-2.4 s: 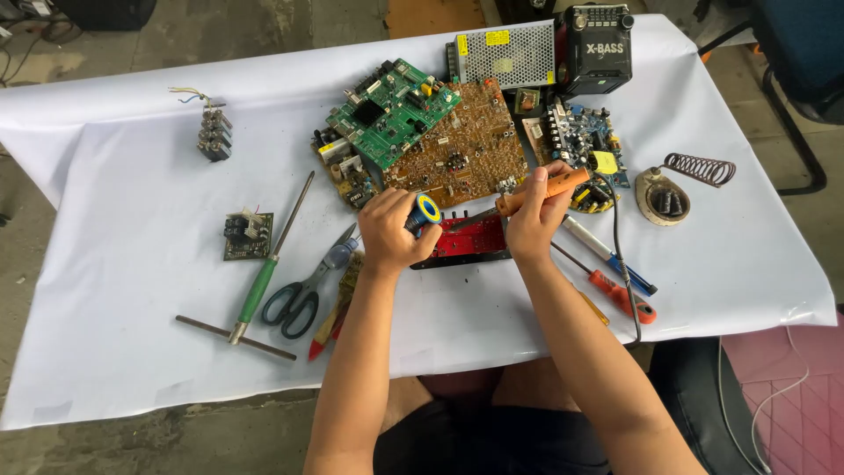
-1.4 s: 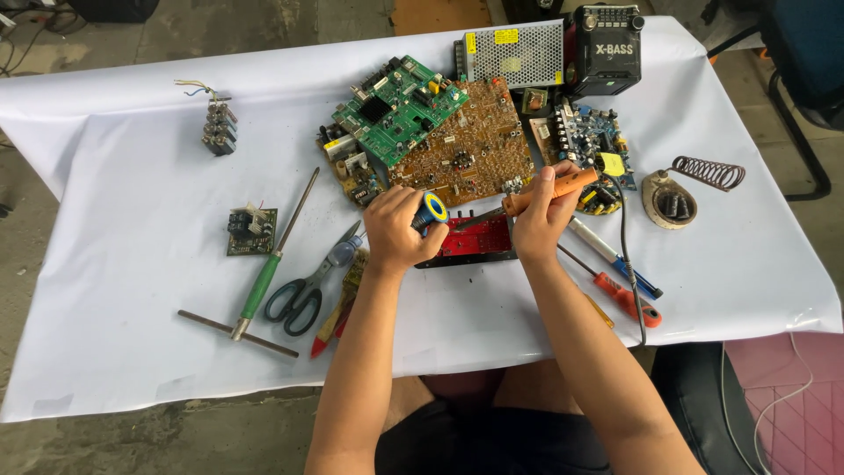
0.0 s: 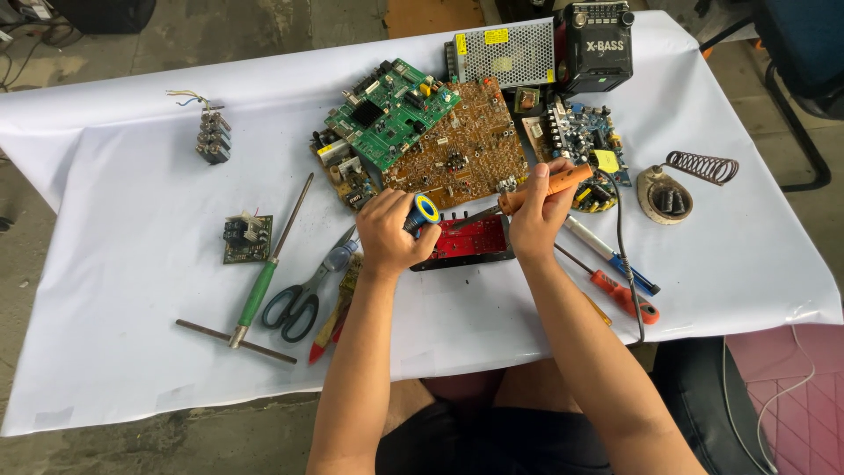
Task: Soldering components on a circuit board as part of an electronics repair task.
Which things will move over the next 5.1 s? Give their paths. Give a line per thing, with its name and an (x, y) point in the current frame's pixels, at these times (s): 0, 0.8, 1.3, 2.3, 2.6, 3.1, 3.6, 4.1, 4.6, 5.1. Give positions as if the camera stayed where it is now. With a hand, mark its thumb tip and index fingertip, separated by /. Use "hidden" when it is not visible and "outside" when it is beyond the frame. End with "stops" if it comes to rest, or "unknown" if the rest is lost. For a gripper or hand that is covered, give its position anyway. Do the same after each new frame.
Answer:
blue and yellow solder spool: (421, 214) (421, 213) (422, 213) (422, 215) (423, 216) (425, 216) (429, 219) (434, 224) stops
left hand: (426, 220)/(419, 215) (425, 218)/(418, 219) (424, 219)/(418, 221) (424, 222)/(419, 224) (426, 225)/(420, 224) (427, 224)/(421, 224) (434, 225)/(427, 222) (442, 234)/(436, 227) stops
right hand: (546, 170)/(544, 166) (543, 171)/(542, 167) (541, 171)/(541, 168) (540, 169)/(538, 167) (537, 170)/(537, 167) (539, 169)/(537, 167) (540, 170)/(540, 168) (540, 169)/(545, 165) (530, 174)/(541, 166) (527, 180)/(539, 169)

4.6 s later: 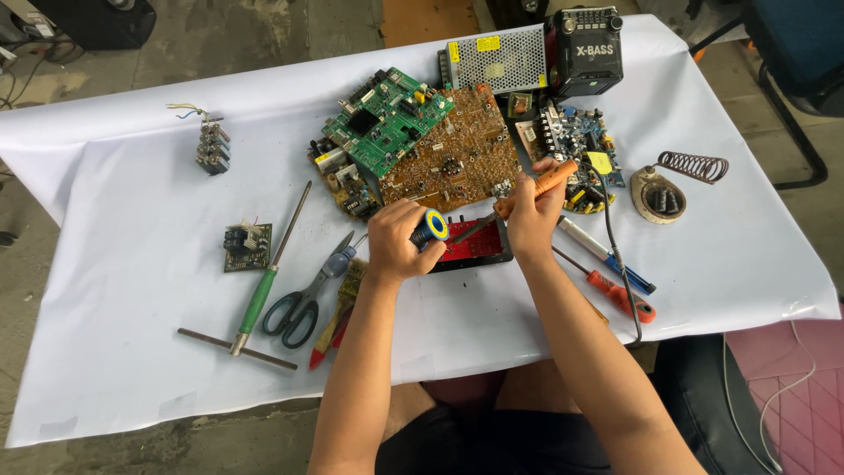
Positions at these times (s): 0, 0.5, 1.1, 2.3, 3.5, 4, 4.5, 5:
orange-handled soldering iron: (520, 198) (519, 198) (532, 196) (553, 192) (493, 188) (480, 190) (494, 174) (497, 174)
blue and yellow solder spool: (430, 228) (431, 229) (428, 219) (439, 214) stops
left hand: (439, 236)/(429, 231) (440, 236)/(430, 231) (440, 223)/(433, 210) (455, 220)/(444, 184) (455, 211)/(439, 178) (451, 210)/(447, 187) (450, 214)/(431, 179) (455, 217)/(424, 173)
right hand: (524, 177)/(534, 169) (521, 183)/(532, 172) (539, 174)/(551, 167) (564, 170)/(579, 166) (468, 198)/(480, 189) (462, 203)/(471, 199) (482, 189)/(490, 187) (483, 185)/(492, 180)

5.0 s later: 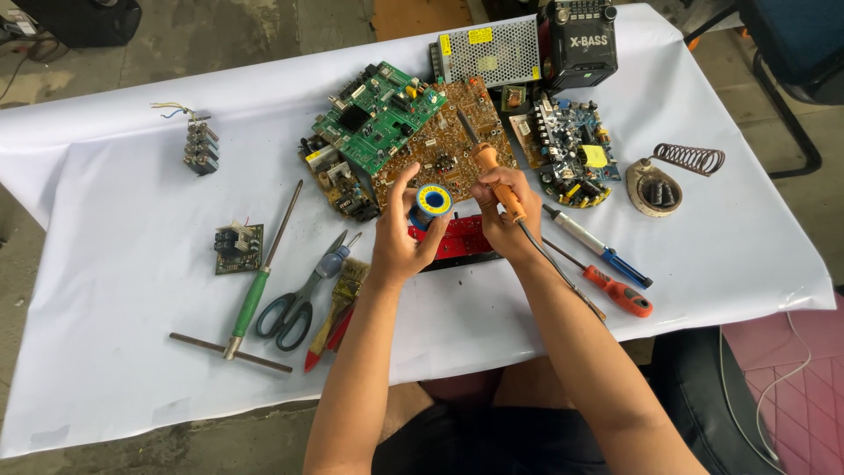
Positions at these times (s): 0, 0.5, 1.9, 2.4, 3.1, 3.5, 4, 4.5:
orange-handled soldering iron: (492, 169) (526, 179) (549, 182) (548, 181) (547, 181) (546, 182) (546, 180) (540, 183)
blue and yellow solder spool: (430, 206) (432, 220) (430, 226) (430, 225) (431, 225) (431, 226) (431, 226) (423, 223)
left hand: (450, 214)/(418, 170) (450, 222)/(445, 190) (445, 225)/(446, 209) (445, 226)/(446, 210) (445, 226)/(446, 210) (446, 225)/(447, 211) (447, 227)/(447, 210) (439, 225)/(440, 208)
right hand: (479, 181)/(487, 176) (551, 177)/(530, 168) (564, 155)/(555, 171) (560, 155)/(551, 172) (559, 155)/(551, 170) (559, 154)/(551, 170) (557, 154)/(549, 170) (552, 156)/(543, 172)

